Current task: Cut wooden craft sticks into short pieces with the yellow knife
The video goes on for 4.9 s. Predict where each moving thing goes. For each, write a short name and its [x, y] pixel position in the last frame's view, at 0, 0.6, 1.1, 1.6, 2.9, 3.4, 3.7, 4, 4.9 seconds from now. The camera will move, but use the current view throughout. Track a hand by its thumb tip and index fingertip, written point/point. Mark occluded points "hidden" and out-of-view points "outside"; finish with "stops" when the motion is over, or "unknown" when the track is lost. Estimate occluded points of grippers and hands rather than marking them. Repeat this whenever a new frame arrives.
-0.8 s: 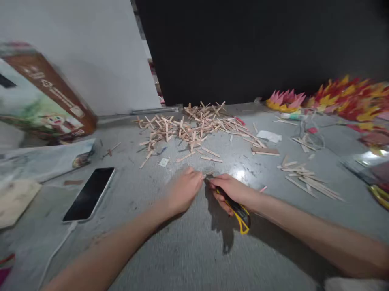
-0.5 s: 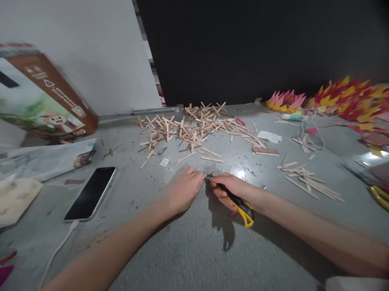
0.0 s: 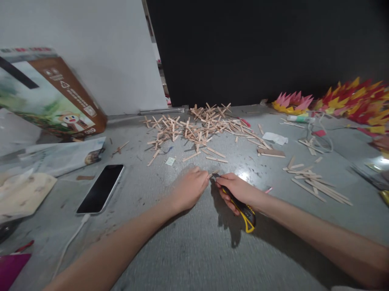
yellow and black utility knife: [238, 205] [238, 203] [236, 206] [237, 206] [237, 205] [236, 205] [238, 205] [238, 204] [221, 209]
wooden craft stick: [211, 175] [212, 175] [213, 175] [212, 175] [213, 175] [212, 175] [212, 176] [212, 175] [214, 167]

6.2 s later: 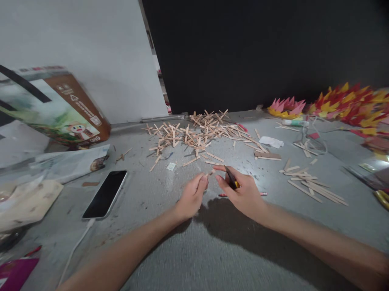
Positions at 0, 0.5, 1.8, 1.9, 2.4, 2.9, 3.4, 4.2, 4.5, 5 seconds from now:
yellow and black utility knife: [232, 178] [229, 186] [225, 184] [231, 179] [229, 173] [228, 174] [228, 166] [239, 199] [243, 208] [235, 210]
left hand: [206, 176]/[204, 189] [210, 180]/[208, 193] [210, 180]/[208, 193] [208, 178]/[205, 191] [209, 179]/[204, 192] [208, 178]/[205, 191] [212, 181]/[216, 191] [210, 182]/[213, 189] [209, 184]/[213, 189] [210, 180]/[211, 192]
right hand: [217, 178]/[214, 170] [216, 183]/[211, 180] [217, 182]/[215, 181] [219, 175]/[218, 176] [214, 175]/[220, 180] [212, 180]/[219, 178] [222, 168]/[220, 165] [218, 180]/[221, 190] [217, 180]/[220, 192] [213, 181]/[217, 191]

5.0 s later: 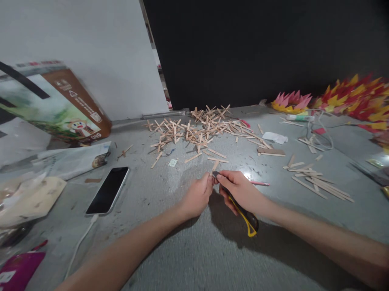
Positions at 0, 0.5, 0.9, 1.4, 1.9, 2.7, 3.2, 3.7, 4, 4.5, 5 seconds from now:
yellow and black utility knife: [238, 206] [237, 208] [244, 206] [236, 210] [243, 203] [242, 207] [237, 215] [236, 208] [238, 211] [239, 212] [238, 187]
right hand: [215, 177]/[219, 187] [215, 176]/[217, 185] [217, 178]/[221, 188] [215, 177]/[218, 187] [218, 173]/[222, 186] [216, 176]/[219, 185] [213, 177]/[219, 193] [217, 172]/[219, 185] [216, 176]/[219, 189] [215, 174]/[218, 188] [216, 174]/[221, 162]

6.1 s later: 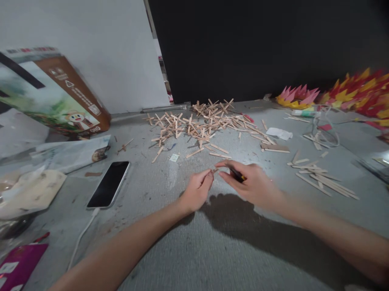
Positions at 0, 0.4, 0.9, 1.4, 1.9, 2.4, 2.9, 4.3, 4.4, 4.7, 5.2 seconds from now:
yellow and black utility knife: [236, 174] [231, 181] [235, 183] [233, 177] [233, 180] [246, 192] stops
wooden craft stick: [215, 170] [216, 172] [220, 171] [221, 175] [214, 160] [201, 154] [195, 152] [215, 153] [215, 154] [219, 156] [221, 151]
left hand: [213, 172]/[209, 186] [215, 174]/[211, 187] [216, 175]/[210, 188] [216, 180]/[212, 189] [210, 166]/[210, 179] [202, 160]/[200, 160] [199, 159]/[198, 164] [211, 154]/[215, 153] [211, 154]/[215, 153] [212, 154]/[218, 160] [219, 154]/[220, 164]
right hand: [221, 174]/[217, 169] [223, 179]/[213, 173] [223, 180]/[216, 177] [221, 177]/[220, 178] [224, 177]/[223, 177] [222, 155]/[224, 158] [221, 153]/[223, 155] [224, 151]/[223, 153] [224, 151]/[223, 153] [226, 147]/[225, 150] [230, 141]/[228, 145]

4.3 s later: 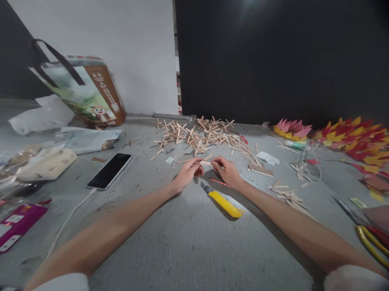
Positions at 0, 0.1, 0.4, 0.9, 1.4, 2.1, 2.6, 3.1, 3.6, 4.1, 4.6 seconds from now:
wooden craft stick: [205, 163] [205, 164] [208, 166] [211, 163] [214, 159] [214, 159] [214, 160] [214, 159] [210, 159] [208, 161] [207, 156]
short wooden craft stick piece: hidden hidden hidden [214, 154] [219, 151] [218, 152] [220, 152] [221, 152] [212, 163] [202, 173] [202, 173]
left hand: [201, 163]/[205, 163] [201, 163]/[205, 163] [202, 164]/[207, 169] [208, 164]/[207, 174] [210, 161]/[211, 168] [209, 161]/[212, 167] [210, 161]/[212, 168] [210, 160]/[214, 166] [209, 162]/[212, 161] [201, 160]/[202, 162] [199, 155]/[197, 159]
right hand: [213, 163]/[212, 165] [213, 163]/[213, 165] [215, 160]/[215, 162] [219, 155]/[218, 159] [223, 152]/[222, 157] [222, 153]/[221, 155] [223, 154]/[218, 156] [221, 155]/[220, 156] [221, 158]/[219, 158] [222, 163]/[215, 164] [222, 163]/[216, 162]

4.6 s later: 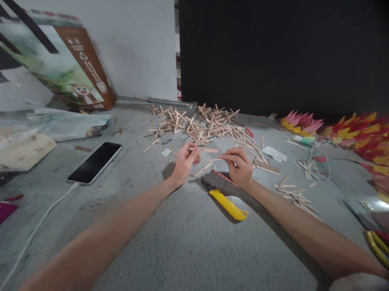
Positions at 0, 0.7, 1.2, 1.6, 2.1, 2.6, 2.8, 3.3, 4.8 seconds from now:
pink pencil: [227, 179] [227, 179] [227, 179] [227, 179] [227, 179] [235, 181] [241, 185] [252, 205] [238, 187]
wooden craft stick: [208, 150] [209, 151] [206, 153] [220, 146] hidden hidden hidden hidden hidden
wooden craft stick: hidden hidden hidden [189, 153] [185, 154] [192, 167] [193, 170] [192, 183] [197, 184]
left hand: [200, 148]/[197, 153] [201, 150]/[196, 154] [205, 151]/[199, 157] [188, 147]/[187, 149] [180, 160]/[180, 160] [191, 176]/[196, 162] [192, 178]/[195, 170] [197, 194]/[192, 181] [199, 201]/[203, 175]
right hand: [226, 158]/[219, 157] [227, 150]/[225, 149] [215, 158]/[212, 154] [226, 148]/[223, 148] [229, 147]/[224, 145] [232, 179]/[220, 172] [241, 175]/[232, 175] [234, 194]/[229, 185] [225, 183]/[213, 174]

